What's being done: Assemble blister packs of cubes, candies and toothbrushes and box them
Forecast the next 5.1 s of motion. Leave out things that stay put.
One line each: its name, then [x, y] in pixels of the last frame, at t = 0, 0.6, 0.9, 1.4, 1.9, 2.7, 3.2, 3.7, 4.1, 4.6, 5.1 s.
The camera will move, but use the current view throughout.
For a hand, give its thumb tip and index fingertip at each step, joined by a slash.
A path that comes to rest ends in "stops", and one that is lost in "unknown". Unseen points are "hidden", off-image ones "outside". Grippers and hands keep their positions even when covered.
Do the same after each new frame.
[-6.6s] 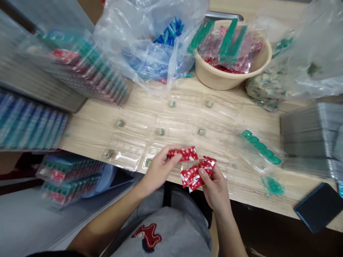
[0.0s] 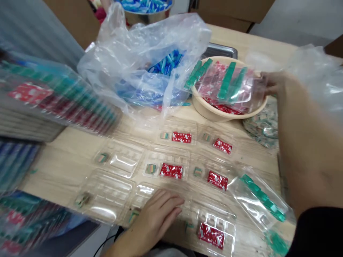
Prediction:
red candy packet: hidden hidden hidden hidden hidden hidden [190, 133] [145, 202] [140, 130] [142, 132] [142, 132]
red candy packet: hidden hidden hidden hidden hidden hidden hidden hidden [137, 143] [123, 164] [123, 162]
red candy packet: hidden hidden hidden hidden hidden hidden [217, 122] [185, 177] [190, 182] [187, 187] [133, 219]
red candy packet: hidden hidden hidden hidden hidden hidden [221, 153] [179, 212] [185, 219] [184, 225] outside
left hand: [179, 210]/[187, 205] [177, 212]/[184, 207] [180, 179]/[190, 175] [234, 110]/[255, 87] [235, 104]/[249, 86] [243, 112]/[257, 92] [205, 136]/[207, 125] [134, 199]/[139, 197] [141, 132]/[136, 135] [118, 156]/[119, 157] [108, 238]/[120, 224]

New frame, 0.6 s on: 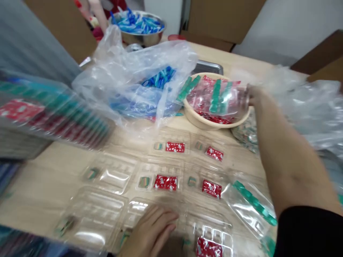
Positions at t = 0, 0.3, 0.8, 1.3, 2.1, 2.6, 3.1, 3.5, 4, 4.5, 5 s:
red candy packet: hidden hidden hidden hidden hidden [183, 141] [143, 214] [135, 139] [138, 143] stops
red candy packet: hidden hidden hidden hidden hidden hidden hidden [131, 154] [115, 177] stops
red candy packet: hidden hidden hidden hidden hidden hidden hidden hidden hidden outside [77, 255]
red candy packet: hidden hidden hidden hidden hidden [207, 133] [180, 187] [185, 191] [182, 197] [126, 238] [115, 244]
red candy packet: hidden hidden hidden hidden hidden [213, 161] [175, 225] [182, 232] [181, 238] outside outside
left hand: [173, 225]/[180, 219] [175, 189]/[184, 184] [223, 120]/[239, 100] [223, 114]/[234, 99] [231, 122]/[240, 104] [197, 147]/[198, 136] [128, 215]/[133, 212] [135, 142]/[130, 146] [110, 169]/[112, 169] outside/[111, 246] [85, 227]/[88, 213]

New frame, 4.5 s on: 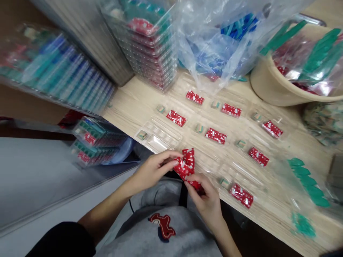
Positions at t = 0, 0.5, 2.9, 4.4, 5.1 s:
red candy packet: [181, 168] [162, 151] stops
red candy packet: [189, 160] [202, 173] stops
red candy packet: [195, 184] [205, 185] hidden hidden hidden
left hand: [177, 162]/[183, 157] [158, 144]/[160, 136] [204, 158]/[205, 157] unknown
right hand: [188, 181]/[186, 180] [196, 178]/[197, 177] outside unknown

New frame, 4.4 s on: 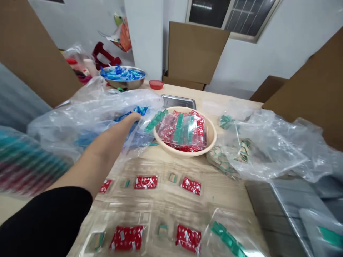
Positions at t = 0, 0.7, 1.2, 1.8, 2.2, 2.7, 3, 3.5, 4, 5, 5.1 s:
bunch of blue and teal toothbrushes: hidden hidden [92, 226] outside outside outside outside outside outside outside outside
blue and teal toothbrush: hidden hidden hidden hidden hidden outside [108, 253] outside outside outside outside
blue and teal toothbrush: hidden hidden hidden hidden hidden hidden hidden hidden hidden outside [54, 225]

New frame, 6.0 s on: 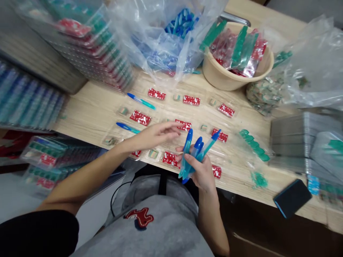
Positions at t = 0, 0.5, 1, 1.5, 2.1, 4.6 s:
bunch of blue and teal toothbrushes: [195, 156] [219, 169] [208, 169] [232, 193] [241, 191] [226, 166]
blue and teal toothbrush: [186, 150] [169, 136] [173, 138] stops
blue and teal toothbrush: hidden hidden [201, 167] [203, 152] [213, 154] [215, 149]
left hand: [178, 135]/[183, 131] [166, 134]/[166, 132] [196, 150]/[196, 148] [200, 155]/[197, 152] [209, 153]/[210, 151] unknown
right hand: [183, 153]/[182, 151] [211, 162]/[212, 164] [197, 167]/[193, 165] [224, 184]/[220, 181] [237, 183]/[230, 176] [229, 157]/[218, 150]

